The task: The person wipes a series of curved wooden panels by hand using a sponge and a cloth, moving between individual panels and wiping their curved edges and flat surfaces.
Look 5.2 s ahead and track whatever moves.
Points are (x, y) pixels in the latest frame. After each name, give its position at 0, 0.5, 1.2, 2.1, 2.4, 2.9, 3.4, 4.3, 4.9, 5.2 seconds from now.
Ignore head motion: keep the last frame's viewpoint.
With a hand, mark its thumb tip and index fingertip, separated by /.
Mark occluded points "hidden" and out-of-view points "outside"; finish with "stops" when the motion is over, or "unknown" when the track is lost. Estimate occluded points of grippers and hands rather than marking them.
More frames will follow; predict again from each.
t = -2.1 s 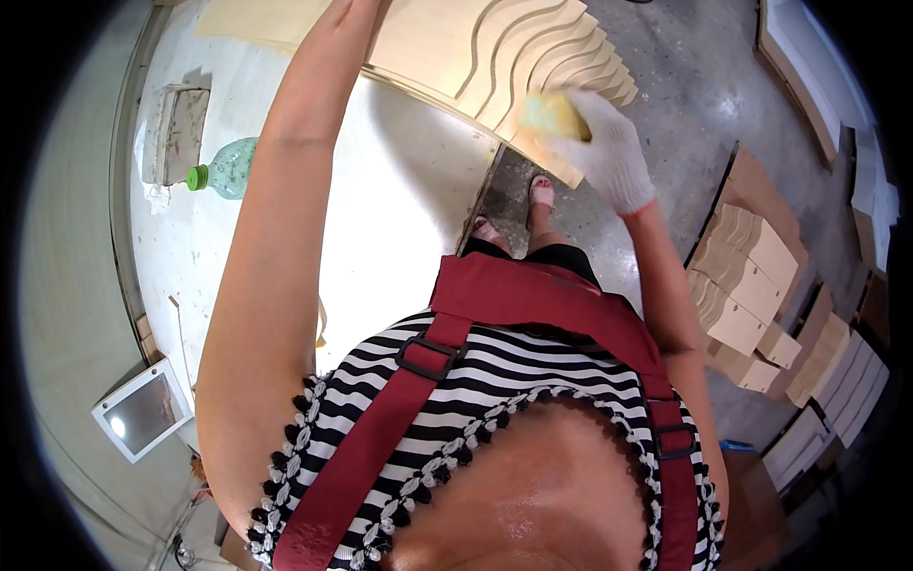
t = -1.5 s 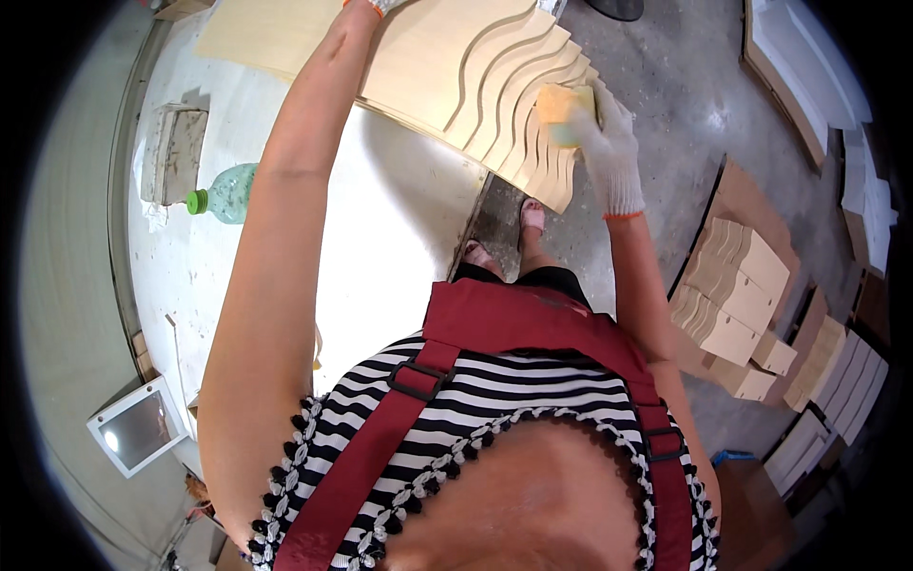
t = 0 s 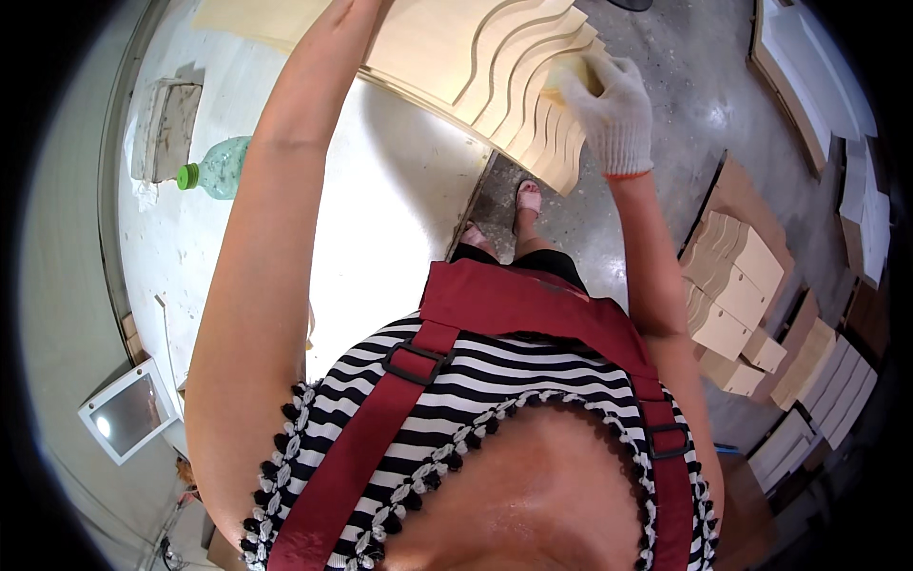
yellow sponge: (569, 79) (574, 123) (573, 71) (475, 215) (368, 217) (297, 251) (289, 306) hidden hidden hidden
cream cloth rag: hidden hidden hidden (242, 389) (242, 389) (229, 378) (554, 155) (417, 123) (498, 17) (439, 190)
left hand: outside outside outside (347, 173)/(351, 143) (270, 320)/(246, 330) (246, 366)/(236, 369) (453, 253)/(445, 165) outside outside outside
right hand: (566, 72)/(578, 61) (565, 124)/(561, 107) (563, 61)/(579, 57) (518, 167)/(485, 163) (378, 183)/(366, 177) (294, 230)/(292, 209) (566, 132)/(585, 64) (485, 161)/(455, 138) (511, 63)/(503, 37) (490, 227)/(459, 211)

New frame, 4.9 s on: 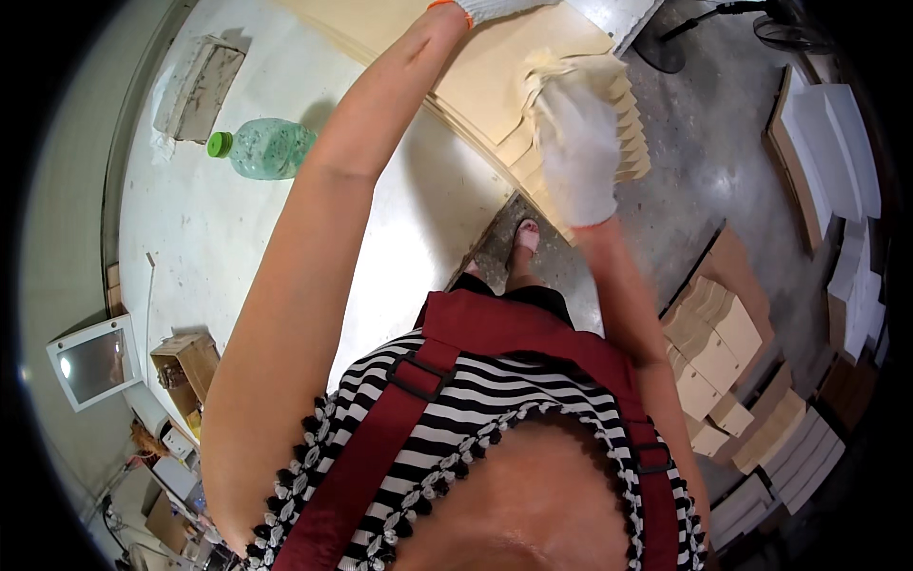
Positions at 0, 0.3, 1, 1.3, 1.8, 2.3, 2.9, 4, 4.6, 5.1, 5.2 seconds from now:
cream cloth rag: (559, 74) (477, 225) (556, 117) (558, 233) (584, 112) (641, 194) (593, 144) (594, 182) (642, 131) (590, 217) (558, 254)
right hand: (553, 115)/(553, 89) (502, 264)/(477, 243) (544, 164)/(544, 132) (577, 247)/(573, 213) (571, 145)/(580, 125) (650, 192)/(650, 161) (565, 184)/(568, 153) (563, 219)/(561, 186) (622, 142)/(637, 120) (556, 252)/(552, 216) (532, 279)/(520, 260)

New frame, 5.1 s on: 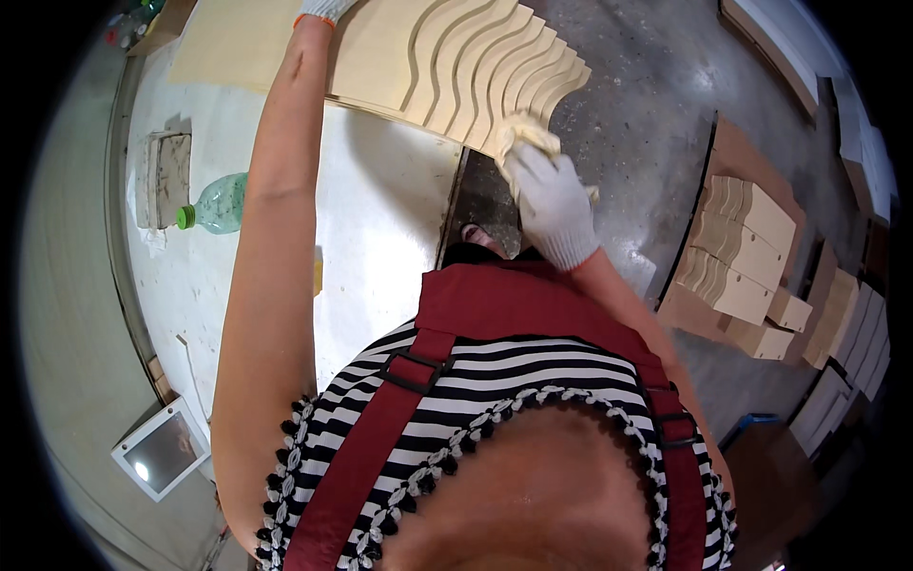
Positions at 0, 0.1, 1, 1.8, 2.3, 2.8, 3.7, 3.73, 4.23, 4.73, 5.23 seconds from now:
cream cloth rag: (524, 140) (502, 190) (535, 138) (573, 76) (530, 183) (575, 82) (546, 187) (536, 204) (564, 108) (536, 196) (570, 77)
right hand: (528, 193)/(508, 158) (514, 227)/(495, 213) (536, 185)/(518, 153) (559, 113)/(562, 80) (540, 225)/(523, 200) (575, 91)/(579, 66) (540, 228)/(538, 203) (544, 228)/(540, 207) (568, 97)/(577, 70) (543, 201)/(535, 183) (569, 90)/(586, 65)

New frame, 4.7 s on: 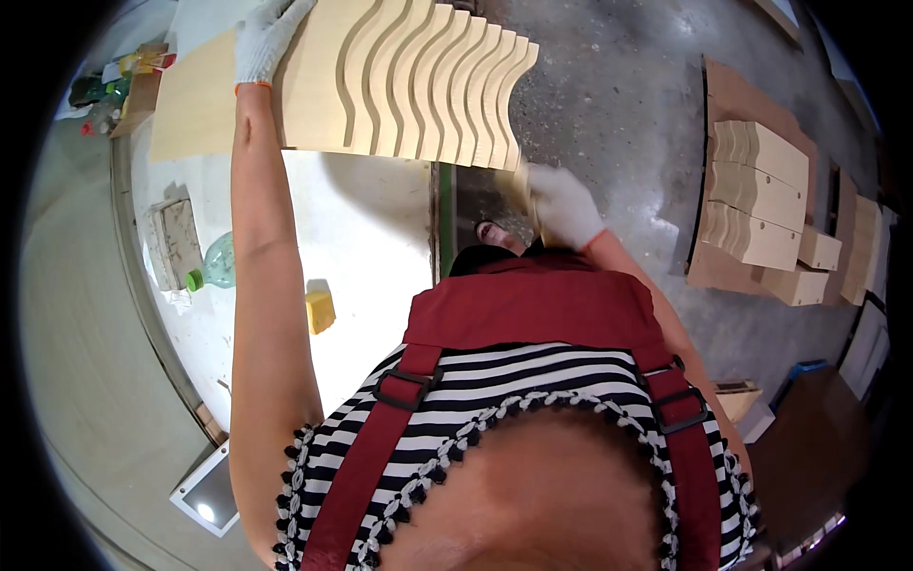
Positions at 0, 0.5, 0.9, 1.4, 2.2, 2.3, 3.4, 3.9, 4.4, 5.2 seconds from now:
cream cloth rag: (519, 188) (523, 59) (503, 89) (540, 195) (496, 89) (493, 113) (507, 240) (490, 50) (481, 206) (447, 107)
right hand: (526, 192)/(515, 175) (526, 72)/(536, 41) (505, 115)/(509, 88) (554, 177)/(539, 156) (499, 116)/(497, 91) (500, 134)/(493, 115) (525, 218)/(504, 205) (477, 75)/(485, 38) (509, 200)/(477, 193) (472, 134)/(448, 105)

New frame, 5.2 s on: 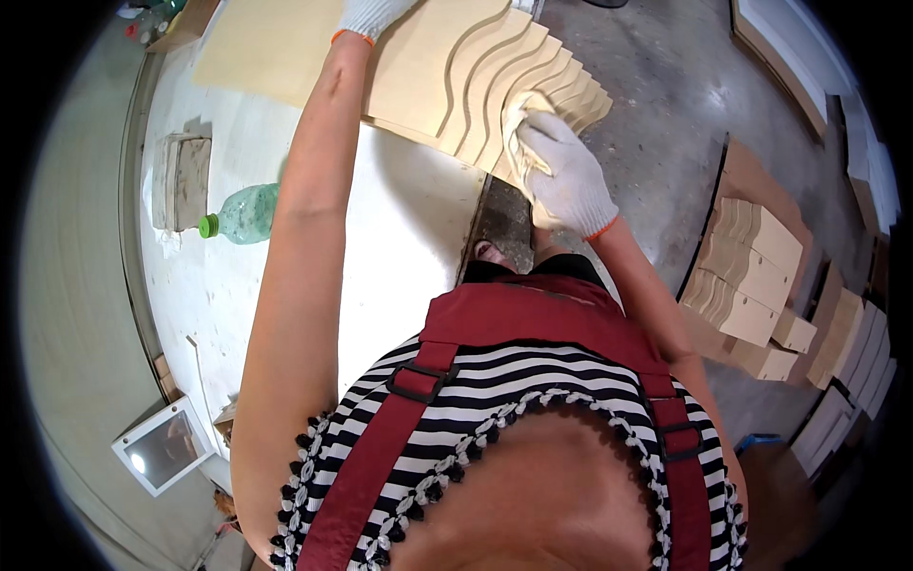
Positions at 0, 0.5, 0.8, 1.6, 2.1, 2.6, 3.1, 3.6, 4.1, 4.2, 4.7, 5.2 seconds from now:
cream cloth rag: (525, 131) (565, 114) (534, 88) (536, 73) (485, 230) (519, 70) (500, 216) (461, 71) (449, 239) (478, 235) (425, 133) (434, 52)
right hand: (540, 163)/(527, 130) (572, 86)/(574, 54) (519, 117)/(528, 84) (526, 101)/(530, 65) (519, 228)/(489, 214) (505, 98)/(509, 66) (530, 199)/(498, 161) (462, 91)/(469, 64) (482, 233)/(452, 204) (504, 207)/(473, 178) (449, 165)/(418, 135) (450, 108)/(429, 74)

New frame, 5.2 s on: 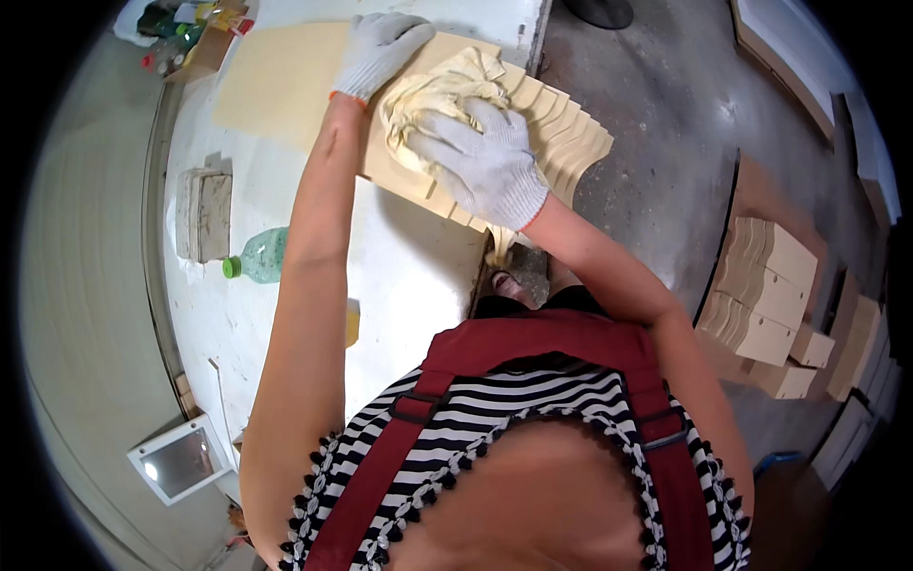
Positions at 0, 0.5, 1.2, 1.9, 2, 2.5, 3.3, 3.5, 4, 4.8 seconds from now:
cream cloth rag: (435, 103) (624, 179) (624, 217) (627, 218) (630, 222) (637, 212) (545, 202) (548, 236) (520, 191) (547, 212)
left hand: (428, 33)/(419, 27) (409, 41)/(408, 37) (401, 38)/(404, 22) (423, 210)/(344, 203) (427, 212)/(376, 207) (478, 218)/(437, 208) (489, 215)/(452, 190) (493, 208)/(450, 184) (465, 221)/(430, 183) (399, 177)/(382, 159)
right hand: (453, 158)/(431, 126) (636, 153)/(636, 141) (644, 191)/(635, 185) (645, 192)/(633, 187) (646, 192)/(633, 188) (646, 179)/(631, 178) (549, 234)/(540, 201) (549, 276)/(537, 252) (527, 196)/(510, 164) (541, 175)/(531, 141)

